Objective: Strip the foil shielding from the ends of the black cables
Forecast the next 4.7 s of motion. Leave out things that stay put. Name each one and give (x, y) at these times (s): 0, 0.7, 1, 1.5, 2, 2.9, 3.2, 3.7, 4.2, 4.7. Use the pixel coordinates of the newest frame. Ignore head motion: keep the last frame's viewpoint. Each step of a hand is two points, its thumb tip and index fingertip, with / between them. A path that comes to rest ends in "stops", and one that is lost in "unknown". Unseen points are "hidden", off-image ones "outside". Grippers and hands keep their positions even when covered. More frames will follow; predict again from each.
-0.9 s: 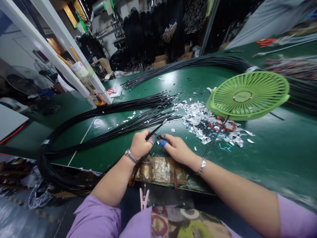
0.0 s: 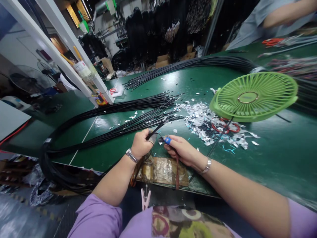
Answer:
small snips with reddish strap: (165, 140) (167, 141) (173, 133) (174, 135) (174, 136) (168, 143) (172, 139) (176, 134) (171, 140) (175, 133)
left hand: (155, 135)/(155, 137) (156, 140)/(157, 138) (158, 134)/(155, 136) (160, 141)/(160, 141) (161, 139)/(159, 140) (160, 140)/(157, 142) (161, 139)/(156, 141) (164, 141)/(158, 143) stops
right hand: (161, 140)/(166, 143) (161, 138)/(167, 142) (164, 134)/(171, 138) (163, 136)/(167, 140) (161, 140)/(165, 138) (165, 144)/(167, 148) (166, 142)/(167, 141) (162, 135)/(167, 137) (166, 141)/(169, 143) (162, 134)/(169, 138)

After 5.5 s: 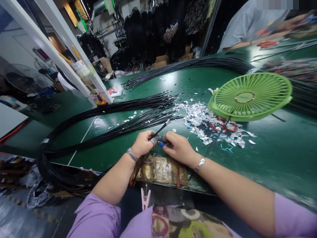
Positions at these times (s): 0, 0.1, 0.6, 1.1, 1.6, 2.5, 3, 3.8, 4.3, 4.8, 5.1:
small snips with reddish strap: (168, 142) (171, 139) (175, 133) (179, 132) (176, 129) (171, 138) (200, 120) (174, 133) (173, 134) (175, 132) (174, 135)
right hand: (164, 143)/(167, 145) (163, 141)/(166, 142) (162, 139)/(167, 142) (162, 137)/(168, 141) (162, 131)/(169, 135) (164, 139)/(171, 140) (177, 120)/(185, 123) (160, 136)/(166, 140) (165, 137)/(171, 139) (164, 134)/(168, 138) (161, 139)/(165, 141)

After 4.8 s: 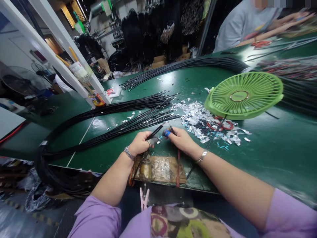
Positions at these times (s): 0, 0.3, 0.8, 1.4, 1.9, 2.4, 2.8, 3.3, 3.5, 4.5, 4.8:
small snips with reddish strap: (173, 132) (172, 134) (172, 134) (172, 134) (170, 133) (171, 135) (168, 139) (187, 123) (172, 131) (171, 133) (171, 135)
right hand: (162, 133)/(166, 138) (159, 139)/(163, 140) (162, 135)/(165, 138) (164, 139)/(168, 139) (158, 136)/(163, 141) (159, 140)/(163, 145) (163, 142)/(166, 143) (172, 124)/(176, 124) (160, 134)/(162, 137) (159, 137)/(162, 139) (159, 139)/(161, 140)

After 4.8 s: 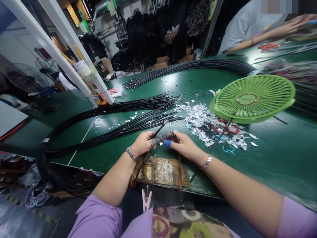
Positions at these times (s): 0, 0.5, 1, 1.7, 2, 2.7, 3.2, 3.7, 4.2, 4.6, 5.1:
small snips with reddish strap: (175, 137) (171, 136) (170, 140) (169, 141) (170, 142) (171, 138) (169, 140) (174, 137) (172, 136) (172, 139) (171, 140)
right hand: (163, 141)/(165, 142) (165, 140)/(164, 142) (164, 142)/(169, 147) (164, 144)/(167, 148) (164, 145)/(169, 149) (165, 140)/(168, 145) (158, 143)/(165, 143) (163, 139)/(164, 136) (162, 138)/(166, 140) (169, 142)/(170, 142) (170, 143)/(170, 144)

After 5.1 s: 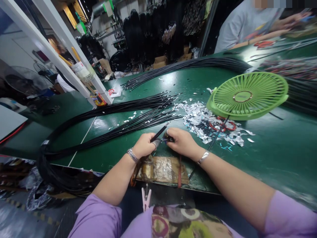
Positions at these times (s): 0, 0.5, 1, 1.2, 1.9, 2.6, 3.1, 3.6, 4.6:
small snips with reddish strap: (170, 139) (170, 142) (171, 138) (177, 127) (173, 133) stops
left hand: (159, 142)/(158, 145) (163, 142)/(157, 144) (163, 142)/(158, 144) (163, 141)/(158, 143) (162, 139)/(157, 141) (162, 138)/(157, 140) (161, 139)/(157, 141) (161, 139)/(157, 140) (163, 137)/(156, 138)
right hand: (169, 142)/(169, 142) (170, 144)/(171, 143) (163, 142)/(167, 143) (168, 128)/(175, 131) (161, 135)/(166, 138) (161, 136)/(165, 138) (161, 135)/(164, 138) (161, 136)/(164, 137) (161, 135)/(163, 135)

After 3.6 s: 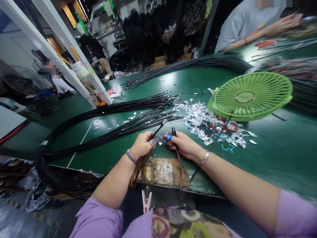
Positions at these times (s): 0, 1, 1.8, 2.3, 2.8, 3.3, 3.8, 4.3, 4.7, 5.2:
right hand: (162, 137)/(164, 139) (162, 136)/(164, 136) (161, 137)/(163, 135) (163, 138)/(164, 131) (163, 137)/(166, 131) (163, 137)/(166, 131) (165, 136)/(166, 130) (163, 136)/(166, 130) (163, 138)/(165, 133) (162, 135)/(164, 128)

